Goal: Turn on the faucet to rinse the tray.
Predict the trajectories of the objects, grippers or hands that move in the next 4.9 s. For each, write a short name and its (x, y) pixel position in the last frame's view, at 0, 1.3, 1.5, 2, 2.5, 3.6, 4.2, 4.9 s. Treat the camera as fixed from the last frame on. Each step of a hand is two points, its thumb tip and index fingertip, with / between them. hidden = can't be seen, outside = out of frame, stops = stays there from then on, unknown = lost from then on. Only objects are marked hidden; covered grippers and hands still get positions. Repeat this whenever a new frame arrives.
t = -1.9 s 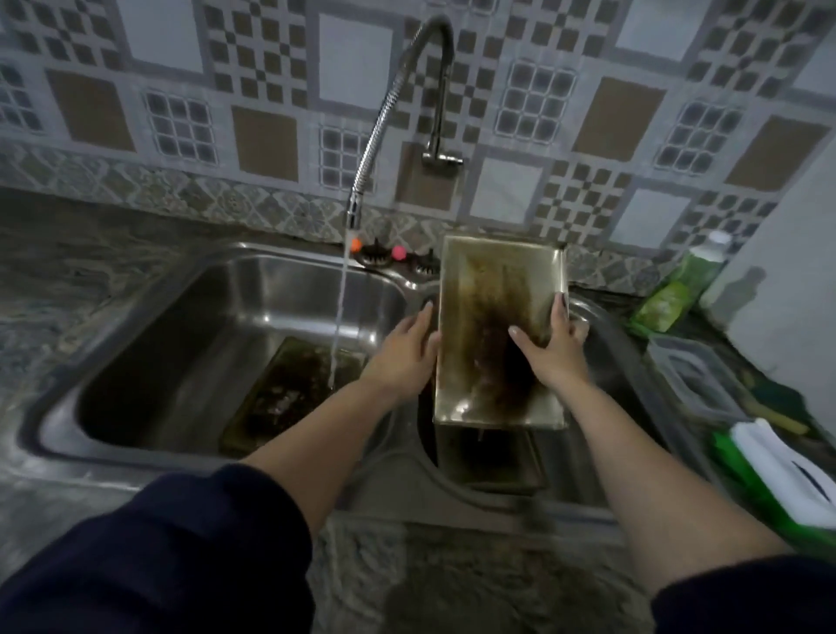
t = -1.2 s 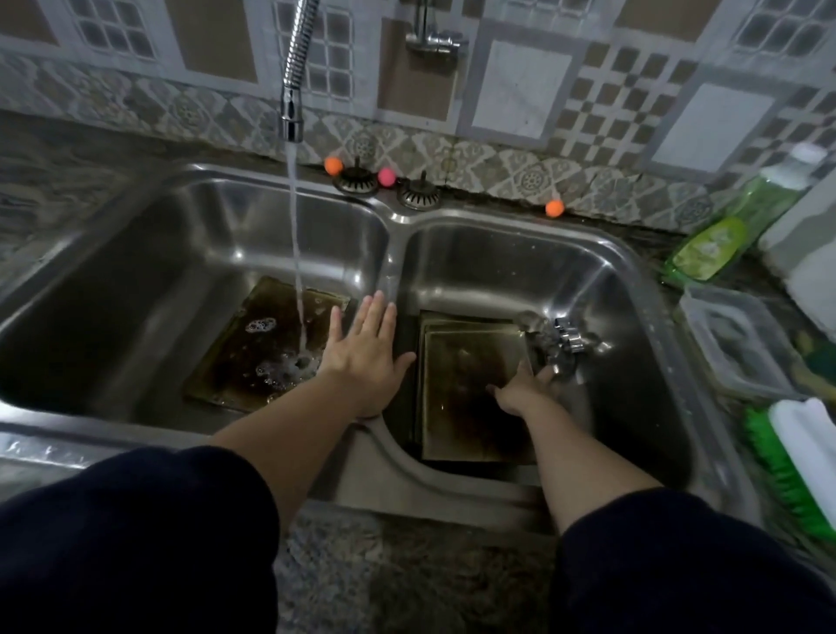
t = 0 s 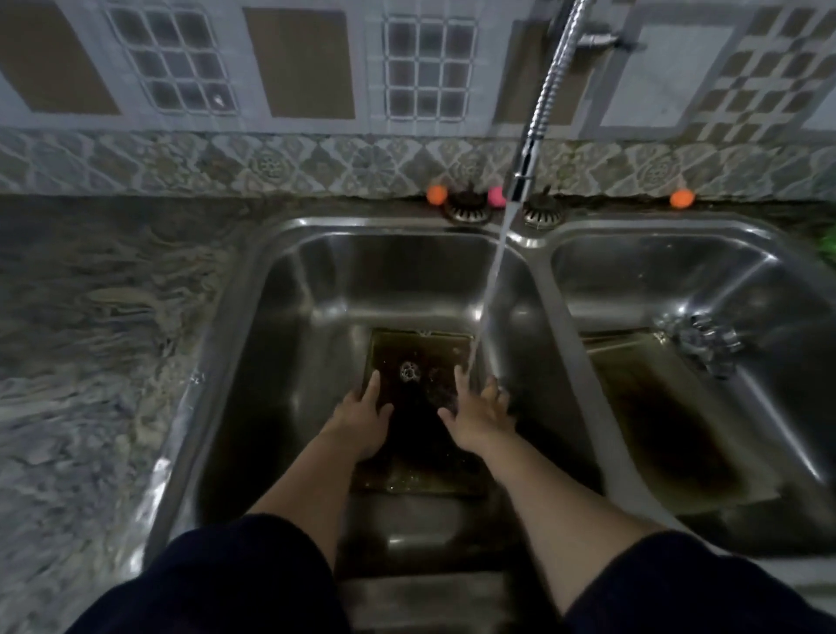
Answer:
dark burnt baking tray: (421, 412) (449, 372) (435, 350) (492, 323) (516, 321) (834, 305) (717, 430) (696, 348)
left hand: (390, 402)/(373, 369) (387, 332)/(376, 293) (392, 322)/(382, 270) (492, 306)/(496, 262) (471, 305)/(468, 295) (705, 287)/(663, 235) (633, 390)/(588, 332) (629, 289)/(630, 224)
right hand: (443, 406)/(459, 360) (472, 345)/(534, 289) (433, 316)/(517, 269) (501, 237)/(535, 212) (570, 197)/(653, 165) (751, 263)/(810, 217) (696, 401)/(728, 368) (683, 314)/(681, 290)

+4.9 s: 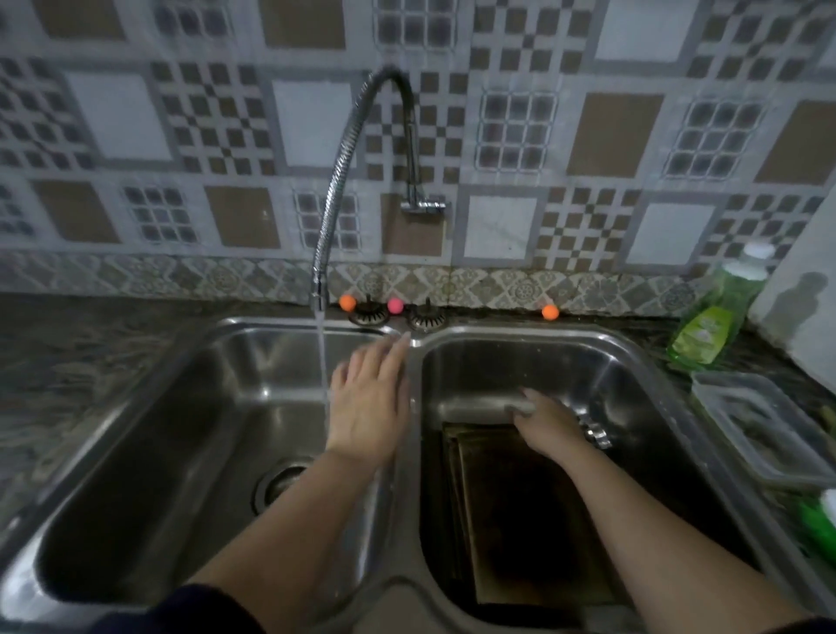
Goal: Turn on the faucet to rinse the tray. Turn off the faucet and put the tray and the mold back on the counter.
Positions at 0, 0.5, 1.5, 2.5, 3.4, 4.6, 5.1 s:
bunch of metal cookie molds: (590, 431) (590, 431) (590, 431) (572, 439) (558, 443) (509, 500) (509, 497)
flexible chrome faucet spout: (342, 163) (348, 142) (363, 168) hidden hidden (331, 228) (331, 228)
chrome faucet lever: (441, 208) (458, 213) (450, 195) stops
left hand: (407, 376)/(406, 329) (355, 231)/(322, 170) (370, 250)/(337, 197) (570, 433)/(566, 404) (568, 452)/(564, 427) (497, 521)/(489, 468) (523, 495)/(451, 471)
right hand: (507, 405)/(518, 385) (453, 220)/(457, 197) (444, 183)/(462, 164) (602, 443)/(585, 403) (566, 457)/(576, 419) (532, 537)/(533, 455) (525, 495)/(545, 460)

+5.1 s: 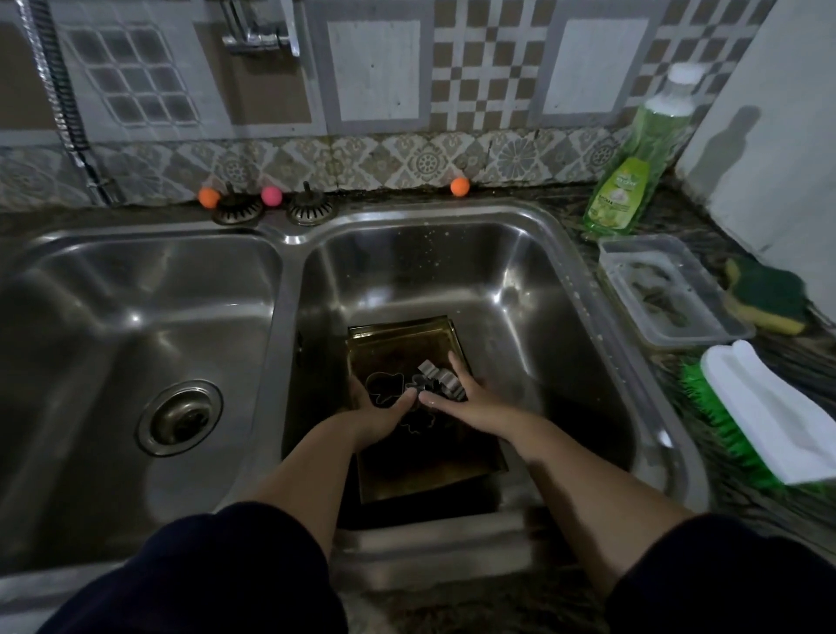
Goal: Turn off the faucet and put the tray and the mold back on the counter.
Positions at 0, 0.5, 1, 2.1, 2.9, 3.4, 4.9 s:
dark burnt baking tray: (421, 418) (419, 412) (425, 376) (378, 111) (380, 52) (281, 294) outside
bunch of metal cookie molds: (418, 392) (416, 386) (420, 352) (269, 37) hidden hidden outside
left hand: (419, 392)/(350, 376) (410, 382)/(364, 363) (413, 346)/(375, 318) (388, 161)/(251, 33) (404, 152)/outside (282, 373)/(26, 167) outside
right hand: (417, 393)/(448, 352) (415, 374)/(434, 363) (435, 337)/(450, 320) (395, 103)/outside (420, 69)/outside (302, 310)/(374, 66) outside

